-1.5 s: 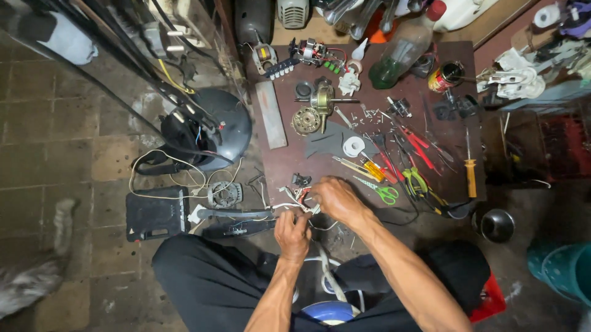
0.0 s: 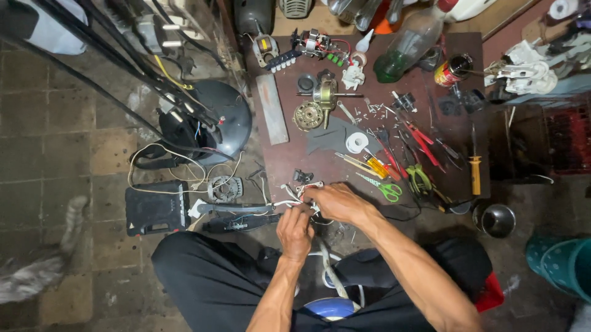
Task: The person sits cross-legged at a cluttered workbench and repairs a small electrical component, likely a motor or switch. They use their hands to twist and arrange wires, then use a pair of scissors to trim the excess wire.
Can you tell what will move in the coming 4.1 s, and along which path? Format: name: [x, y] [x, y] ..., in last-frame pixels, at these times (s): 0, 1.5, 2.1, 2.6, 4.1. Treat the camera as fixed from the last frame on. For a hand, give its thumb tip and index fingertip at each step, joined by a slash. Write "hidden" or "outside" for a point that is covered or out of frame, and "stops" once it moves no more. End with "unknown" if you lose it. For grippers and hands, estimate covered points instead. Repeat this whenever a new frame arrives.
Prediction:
thin white binding string: [300, 200] [315, 212] [314, 214] [315, 210] [318, 209]
right hand: [322, 203]/[309, 202] [317, 213]/[320, 207] [319, 220]/[317, 217] [320, 216]/[317, 209] [329, 201]/[331, 189]

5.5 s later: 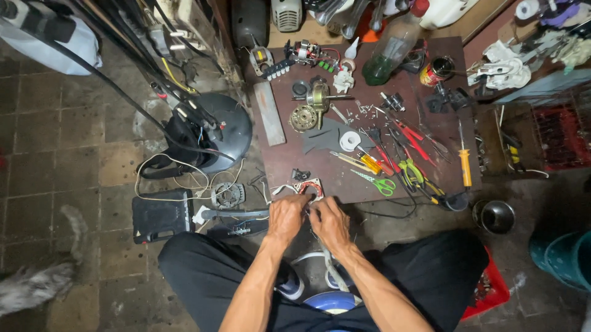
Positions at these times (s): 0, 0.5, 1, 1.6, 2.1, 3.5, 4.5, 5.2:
right hand: [313, 211]/[313, 207] [311, 209]/[313, 207] [313, 210]/[316, 210] [312, 213]/[318, 209] [313, 210]/[317, 210] [312, 208]/[308, 199] [311, 190]/[309, 189] [315, 205]/[312, 192]

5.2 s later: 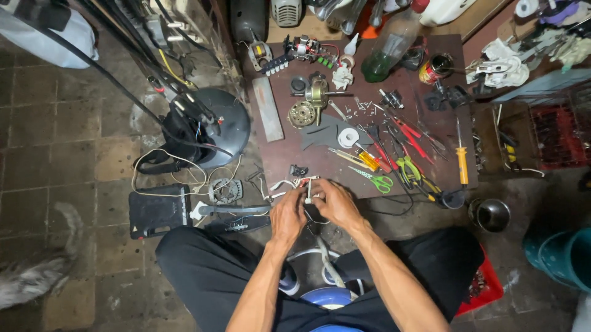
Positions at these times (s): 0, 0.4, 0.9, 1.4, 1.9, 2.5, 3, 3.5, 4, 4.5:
thin white binding string: [309, 192] [308, 195] [310, 193] [305, 198] [307, 202] [310, 205] [306, 205] [301, 204] [302, 214] [309, 209]
left hand: [303, 199]/[306, 191] [302, 204]/[301, 191] [298, 210]/[302, 199] [301, 207]/[300, 196] [301, 201]/[302, 195] [310, 210]/[312, 205] [314, 209]/[305, 213] [309, 213]/[312, 211] [308, 211]/[309, 210] [305, 207]/[310, 215]
right hand: [313, 201]/[310, 188] [309, 192]/[308, 187] [313, 187]/[311, 184] [315, 191]/[308, 191] [305, 201]/[300, 205] [321, 207]/[314, 208] [312, 205]/[307, 213] [296, 187]/[294, 179] [295, 192]/[295, 185] [314, 218]/[315, 206]

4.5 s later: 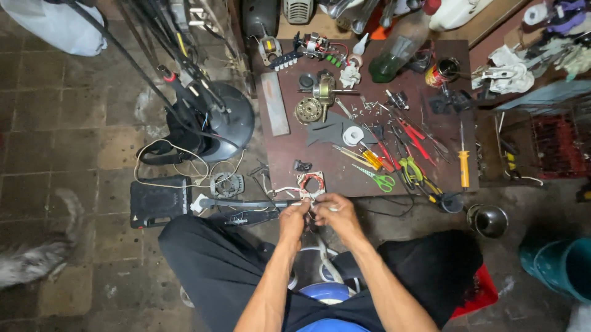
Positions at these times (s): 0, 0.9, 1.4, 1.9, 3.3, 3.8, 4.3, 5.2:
thin white binding string: [312, 203] [310, 197] [308, 196] [315, 197] [314, 197] [305, 197] [304, 197] [299, 192]
left hand: [308, 200]/[312, 208] [305, 198]/[298, 189] [305, 195]/[305, 189] [300, 188]/[301, 185] [317, 186]/[310, 186] [299, 182]/[299, 179] [294, 196]/[294, 200] [300, 194]/[302, 194]
right hand: [317, 211]/[318, 200] [317, 202]/[318, 192] [314, 204]/[319, 201] [325, 204]/[331, 209] [308, 210]/[310, 213] [307, 212]/[308, 216] [312, 208]/[314, 203] [303, 195]/[298, 195]

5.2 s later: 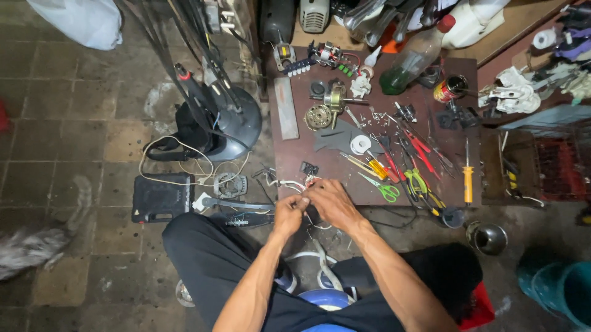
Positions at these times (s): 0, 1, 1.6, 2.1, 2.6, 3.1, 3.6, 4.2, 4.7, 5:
left hand: [306, 198]/[308, 199] [308, 201]/[312, 199] [307, 200]/[309, 198] [306, 200]/[308, 198] [307, 207]/[305, 215] [318, 209]/[314, 216] [317, 210]/[311, 219] [344, 218]/[336, 188] [311, 202]/[312, 197] [308, 205]/[308, 206]
right hand: [311, 199]/[305, 198] [313, 203]/[313, 200] [315, 206]/[310, 181] [319, 200]/[317, 197] [319, 188]/[325, 189] [303, 180]/[308, 185] [298, 184]/[305, 186] [392, 202]/[391, 191] [385, 204]/[389, 196] [383, 209]/[387, 201]

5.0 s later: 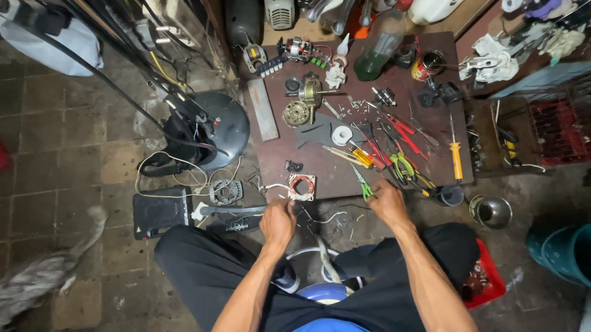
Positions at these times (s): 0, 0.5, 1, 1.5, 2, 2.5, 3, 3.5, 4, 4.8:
green-handled scissors: [365, 186] [317, 226] [308, 208] [310, 207] [325, 222] [355, 181] stops
orange lighter: [362, 159] [362, 159] [362, 159] [362, 159] [362, 159] [362, 159] [357, 155] [314, 212] [298, 210] [295, 207]
left hand: [291, 204]/[291, 206] [286, 199]/[288, 200] [289, 203]/[293, 201] [290, 203]/[295, 200] [301, 225]/[299, 228] [297, 229]/[290, 232] [291, 227]/[288, 223] [277, 233]/[271, 228] stops
right hand: [370, 198]/[373, 190] [326, 232]/[321, 225] [315, 216]/[310, 208] [319, 216]/[312, 210] [335, 233]/[326, 219] [362, 193]/[359, 189] [358, 162]/[360, 153] [317, 220]/[314, 191] [299, 213]/[293, 203] [295, 206]/[297, 201]

